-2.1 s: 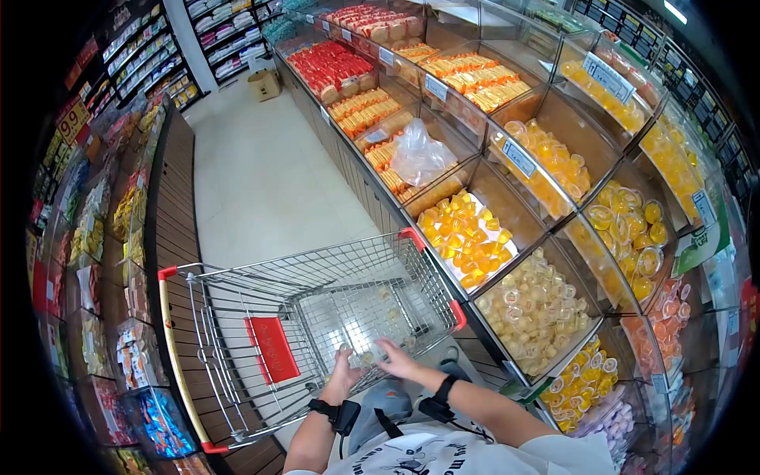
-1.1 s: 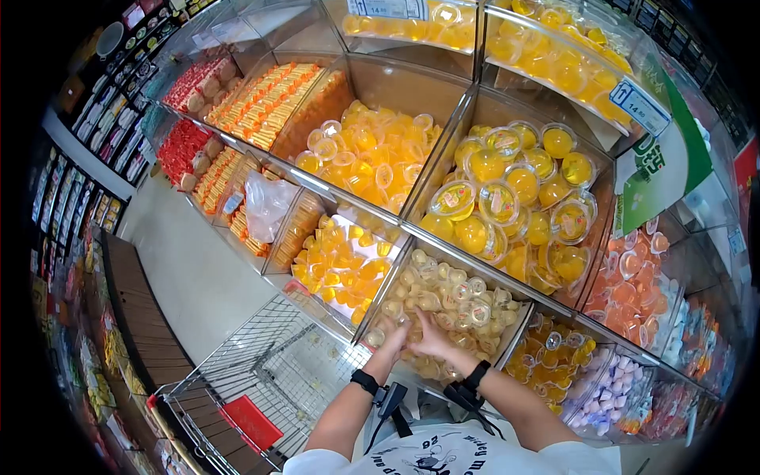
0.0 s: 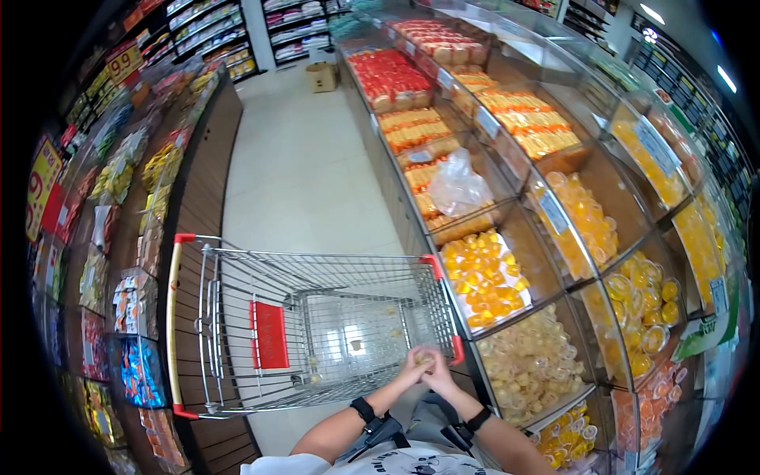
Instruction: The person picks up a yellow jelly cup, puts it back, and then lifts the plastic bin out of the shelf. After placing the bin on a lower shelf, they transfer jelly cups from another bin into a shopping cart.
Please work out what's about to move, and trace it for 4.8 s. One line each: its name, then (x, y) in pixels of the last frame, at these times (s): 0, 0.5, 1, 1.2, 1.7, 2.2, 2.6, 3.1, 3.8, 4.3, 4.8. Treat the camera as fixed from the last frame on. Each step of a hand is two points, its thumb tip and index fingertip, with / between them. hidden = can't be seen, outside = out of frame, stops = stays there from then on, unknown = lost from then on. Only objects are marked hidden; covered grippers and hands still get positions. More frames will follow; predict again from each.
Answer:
handful of pale yellow jelly cups: (424, 360) (355, 378) hidden hidden hidden hidden hidden hidden hidden hidden hidden
handful of pale yellow jelly cups: hidden hidden hidden hidden (510, 343) (505, 351) (513, 351) (419, 355) hidden hidden hidden
left hand: (434, 361)/(421, 348) (355, 369)/(360, 370) (471, 353)/(475, 348) (501, 346)/(500, 341) (513, 340)/(505, 338) (508, 343)/(506, 339) (514, 350)/(514, 344) (413, 350)/(415, 349) (367, 363)/(372, 360) (498, 356)/(501, 354) (542, 353)/(542, 359)
right hand: (419, 372)/(427, 352) (354, 376)/(357, 367) (500, 357)/(508, 348) (527, 348)/(539, 335) (515, 348)/(519, 333) (504, 357)/(514, 343) (507, 356)/(509, 347) (411, 359)/(421, 349) (386, 373)/(386, 367) (557, 373)/(569, 367) (550, 357)/(560, 343)

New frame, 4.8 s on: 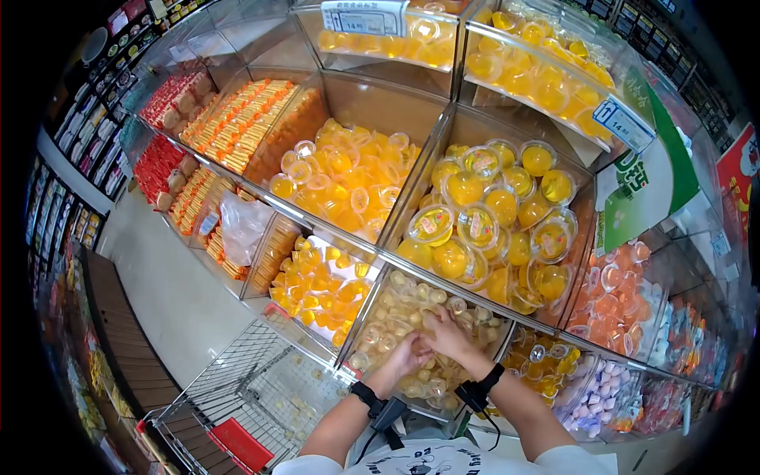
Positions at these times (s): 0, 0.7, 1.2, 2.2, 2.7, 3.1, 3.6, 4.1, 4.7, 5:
handful of pale yellow jelly cups: (425, 338) (405, 359) (295, 431) hidden hidden hidden hidden hidden hidden hidden
left hand: (418, 333)/(426, 336) (398, 346)/(411, 344) (300, 416)/(311, 412) (296, 406)/(306, 398) (357, 372)/(368, 368) (377, 367)/(387, 365) (319, 400)/(330, 395) (275, 426)/(285, 421) (335, 390)/(346, 381) (371, 338)/(372, 329)
right hand: (424, 336)/(428, 314) (401, 372)/(398, 355) (296, 454)/(276, 448) (344, 456)/(343, 449) (467, 459)/(467, 451) (498, 437)/(500, 430) unknown

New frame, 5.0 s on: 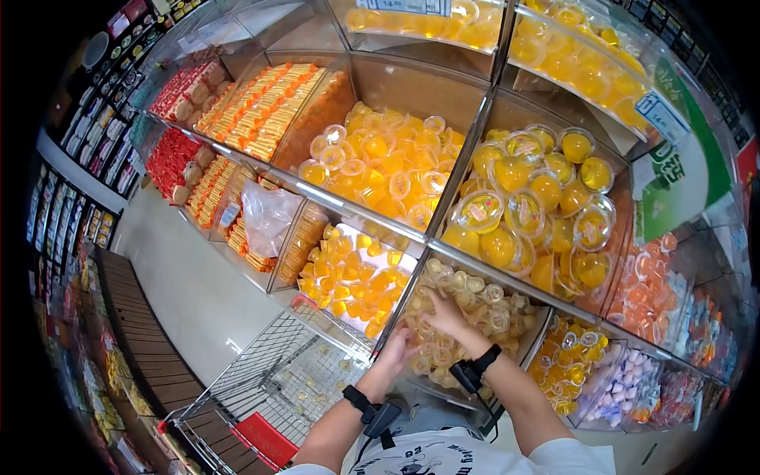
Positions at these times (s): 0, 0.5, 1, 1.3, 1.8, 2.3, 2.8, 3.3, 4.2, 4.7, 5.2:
handful of pale yellow jelly cups: hidden (419, 314) (423, 334) (381, 381) (311, 425) hidden hidden hidden hidden hidden hidden
handful of pale yellow jelly cups: hidden hidden hidden hidden hidden hidden (481, 330) (480, 317) (316, 415) hidden hidden
left hand: (409, 329)/(409, 320) (422, 316)/(416, 315) (407, 325)/(424, 325) (369, 378)/(377, 372) (308, 425)/(315, 422) (367, 393)/(372, 380) (471, 326)/(469, 315) (483, 314)/(480, 306) (310, 415)/(312, 407) (328, 399)/(333, 392) (436, 364)/(442, 357)
right hand: (424, 313)/(427, 287) (420, 320)/(420, 296) (421, 346)/(423, 317) (375, 397)/(376, 370) (309, 434)/(306, 414) (449, 368)/(458, 354) (484, 337)/(495, 305) (471, 330)/(480, 306) (313, 427)/(304, 402) (352, 426)/(351, 416) unknown

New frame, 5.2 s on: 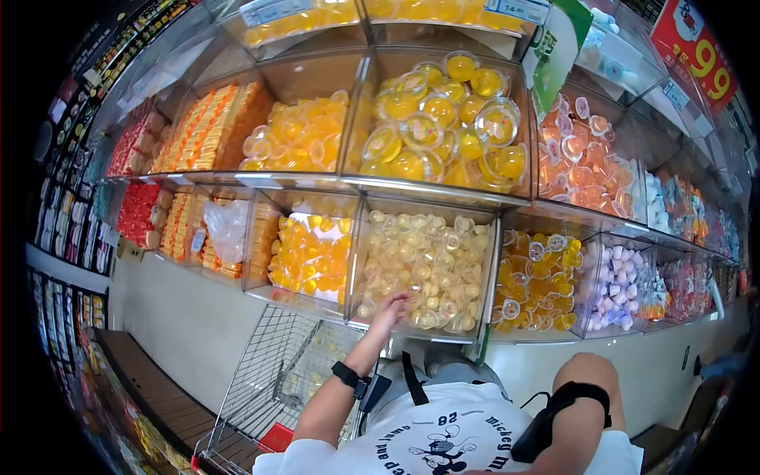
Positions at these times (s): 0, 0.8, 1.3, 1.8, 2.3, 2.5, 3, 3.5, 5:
handful of pale yellow jelly cups: hidden (429, 287) (424, 292) (429, 296) (343, 385) (335, 396) hidden hidden hidden
handful of pale yellow jelly cups: hidden hidden hidden hidden hidden hidden hidden (452, 308) (437, 312)
left hand: (401, 302)/(406, 295) (423, 279)/(427, 281) (423, 286)/(425, 282) (427, 289)/(433, 284) (335, 382)/(342, 373) (330, 393)/(337, 387) (354, 362)/(362, 352) (455, 305)/(461, 302) (443, 311)/(437, 303)
right hand: outside (434, 298)/(428, 269) (427, 301)/(424, 267) (424, 304)/(426, 283) (335, 384)/(337, 375) (325, 392)/(330, 388) (439, 314)/(443, 302) (449, 315)/(459, 303) (438, 323)/(431, 300)

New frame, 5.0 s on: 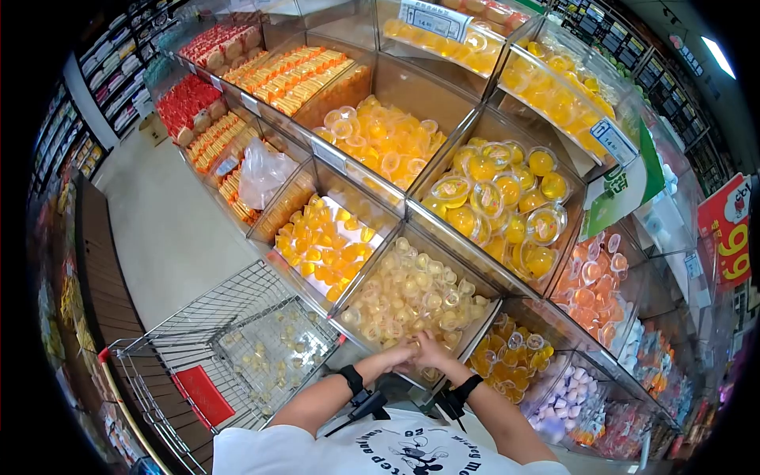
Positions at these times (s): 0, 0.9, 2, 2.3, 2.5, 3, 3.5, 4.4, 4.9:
handful of pale yellow jelly cups: (412, 350) (347, 353) hidden hidden hidden hidden hidden hidden hidden
handful of pale yellow jelly cups: hidden hidden hidden hidden hidden hidden (430, 301) (313, 364) hidden
left hand: (419, 352)/(415, 342) (349, 348)/(354, 341) (324, 339)/(332, 337) (390, 319)/(395, 315) (418, 302)/(418, 294) (432, 303)/(427, 294) (430, 300)/(429, 292) (309, 359)/(320, 357) (268, 361)/(274, 359)
right hand: (408, 360)/(412, 337) (344, 360)/(346, 341) (302, 438)/(289, 435) (356, 410)/(349, 422) (439, 328)/(441, 327) (452, 295)/(463, 283) (432, 305)/(441, 289) (307, 374)/(312, 355) (293, 367)/(294, 358)

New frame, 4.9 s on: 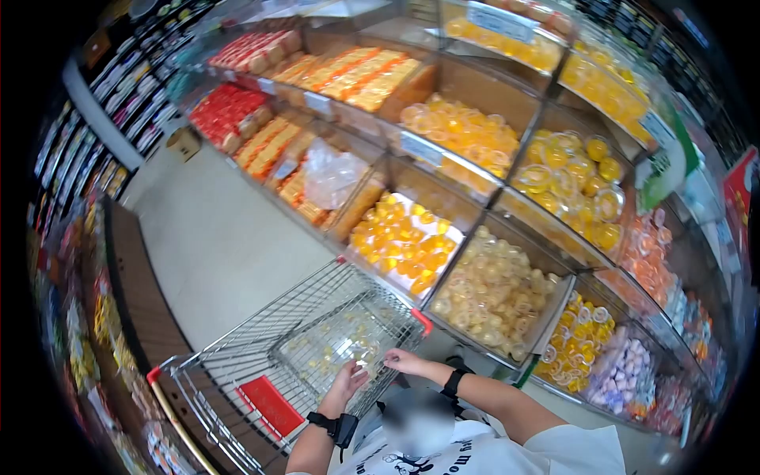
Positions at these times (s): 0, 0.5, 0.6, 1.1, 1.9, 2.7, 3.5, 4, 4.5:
handful of pale yellow jelly cups: hidden hidden (512, 323) (515, 307) (481, 342) hidden hidden hidden hidden
handful of pale yellow jelly cups: hidden hidden hidden hidden hidden hidden (467, 310) (474, 306) (394, 356)
left hand: (356, 362)/(359, 359) (486, 318)/(488, 313) (502, 313)/(501, 308) (518, 301)/(512, 297) (482, 321)/(481, 314) (366, 358)/(370, 356) (476, 304)/(465, 304) (475, 301)/(471, 299) (390, 353)/(392, 344)
right hand: (385, 364)/(383, 355) (516, 314)/(527, 298) (514, 317)/(527, 297) (506, 317)/(521, 296) (479, 325)/(473, 321) (419, 329)/(416, 323) (466, 317)/(463, 303) (473, 310)/(472, 296) (400, 349)/(396, 339)

